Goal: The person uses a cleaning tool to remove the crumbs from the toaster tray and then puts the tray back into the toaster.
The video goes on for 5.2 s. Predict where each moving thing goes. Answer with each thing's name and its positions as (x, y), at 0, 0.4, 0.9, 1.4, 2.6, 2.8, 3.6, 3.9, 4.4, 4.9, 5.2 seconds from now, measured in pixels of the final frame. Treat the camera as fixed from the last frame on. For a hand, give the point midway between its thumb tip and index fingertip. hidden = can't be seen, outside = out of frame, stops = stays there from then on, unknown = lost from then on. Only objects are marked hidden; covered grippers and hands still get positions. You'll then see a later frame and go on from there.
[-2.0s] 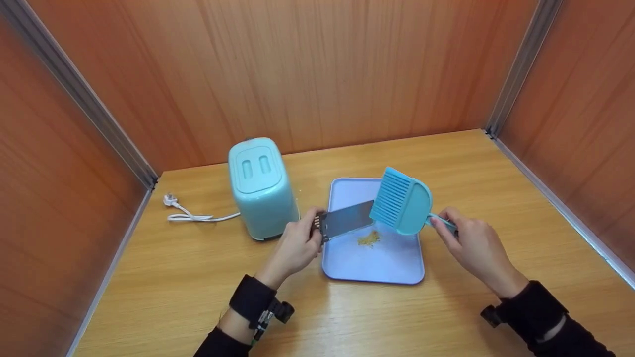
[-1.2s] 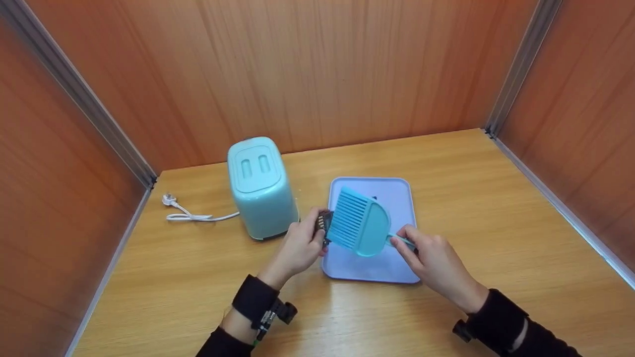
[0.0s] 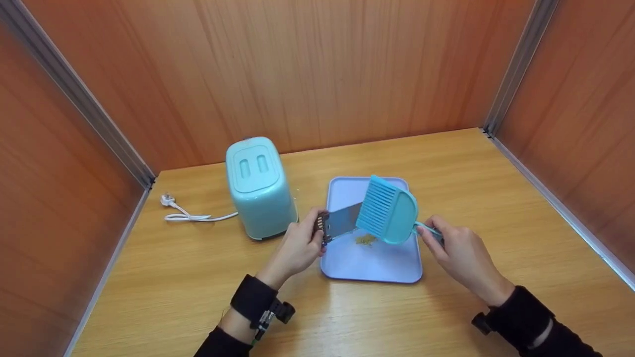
metal toaster crumb tray: (344, 220) (330, 224) (329, 225) (342, 222) (327, 224) (329, 224) (338, 224) (329, 226) (330, 225) (341, 224) (346, 224)
turquoise hand brush: (392, 212) (371, 219) (367, 225) (384, 222) (365, 224) (368, 224) (380, 217) (368, 223) (367, 225) (381, 224) (390, 222)
right hand: (416, 234) (398, 240) (393, 246) (407, 242) (392, 246) (394, 246) (405, 241) (396, 246) (394, 248) (403, 245) (412, 241)

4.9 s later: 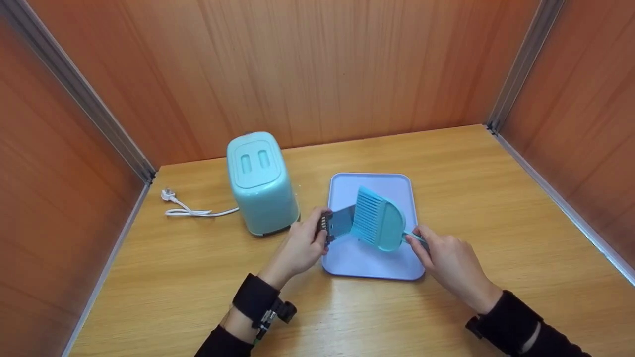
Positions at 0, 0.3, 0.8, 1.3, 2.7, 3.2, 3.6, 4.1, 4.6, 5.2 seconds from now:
metal toaster crumb tray: (342, 221) (348, 220) (349, 219) (348, 218) (338, 219) (331, 222) (342, 218) (347, 217) (348, 215) (348, 207)
turquoise hand brush: (383, 221) (392, 219) (406, 210) (406, 199) (381, 216) (369, 222) (382, 216) (398, 211) (407, 205) (374, 248)
right hand: (406, 242) (414, 238) (429, 231) (430, 224) (411, 238) (397, 244) (407, 239) (421, 234) (430, 230) (402, 257)

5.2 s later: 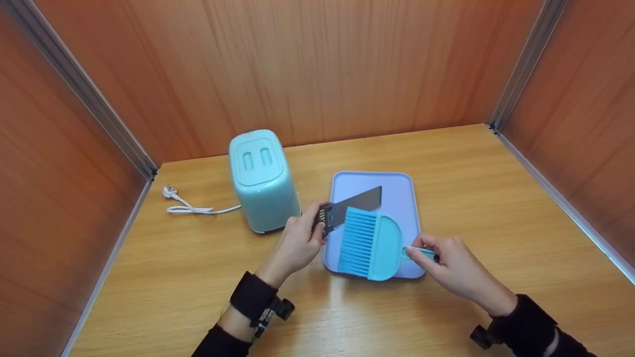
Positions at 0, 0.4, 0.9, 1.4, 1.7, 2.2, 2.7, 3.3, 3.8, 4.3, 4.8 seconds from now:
turquoise hand brush: (376, 246) (363, 260) (368, 256) (386, 242) (398, 234) (410, 219) (410, 190) (404, 198) (406, 206) (406, 198) (406, 209)
right hand: (404, 255) (390, 264) (394, 260) (413, 250) (421, 243) (436, 233) (435, 219) (429, 225) stops

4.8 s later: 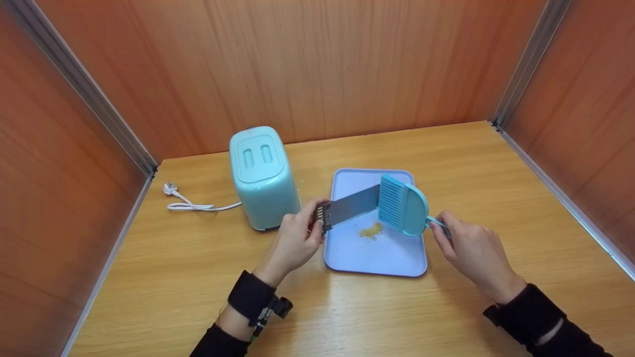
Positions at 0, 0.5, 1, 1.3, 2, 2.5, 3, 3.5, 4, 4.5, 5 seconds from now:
metal toaster crumb tray: (350, 207) (349, 208) (349, 208) (347, 208) (329, 216) (338, 214) (348, 212) stops
turquoise hand brush: (407, 206) (408, 195) (407, 206) (406, 204) (370, 217) (380, 213) (398, 209) (405, 207) (401, 199) (400, 208) (405, 198)
right hand: (431, 228) (432, 223) (431, 229) (431, 228) (398, 241) (407, 238) (422, 234) (426, 233) (425, 229) (423, 234) (427, 228)

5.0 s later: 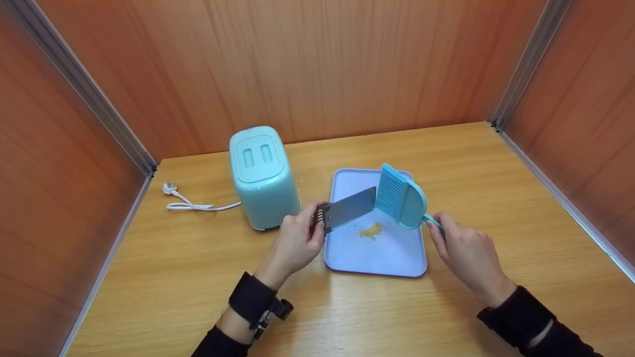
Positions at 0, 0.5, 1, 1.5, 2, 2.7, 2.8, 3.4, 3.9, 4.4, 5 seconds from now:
turquoise hand brush: (405, 198) (401, 204) (405, 199) (404, 202) (400, 220) (390, 232) (392, 231) (394, 227) (394, 226) (393, 232) (393, 225)
right hand: (427, 228) (424, 232) (427, 227) (427, 230) (424, 237) (417, 244) stops

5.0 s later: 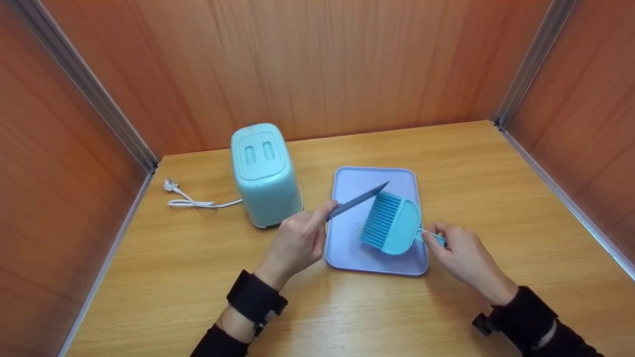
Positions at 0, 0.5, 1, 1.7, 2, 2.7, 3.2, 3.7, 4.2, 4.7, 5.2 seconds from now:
metal toaster crumb tray: (355, 201) (354, 201) (353, 200) (353, 202) (351, 203) (350, 201) (351, 201) (349, 201) (349, 201) (343, 200) (337, 203)
turquoise hand brush: (395, 224) (396, 231) (394, 225) (396, 227) (395, 225) (395, 226) (396, 229) (390, 226) (399, 231) (416, 220) (450, 202)
left hand: (326, 215) (324, 213) (323, 214) (323, 214) (324, 212) (325, 211) (326, 211) (324, 212) (323, 211) (317, 210) (310, 212)
right hand: (421, 240) (422, 243) (421, 241) (422, 242) (421, 241) (420, 241) (423, 243) (418, 242) (424, 244) (443, 238) (473, 224)

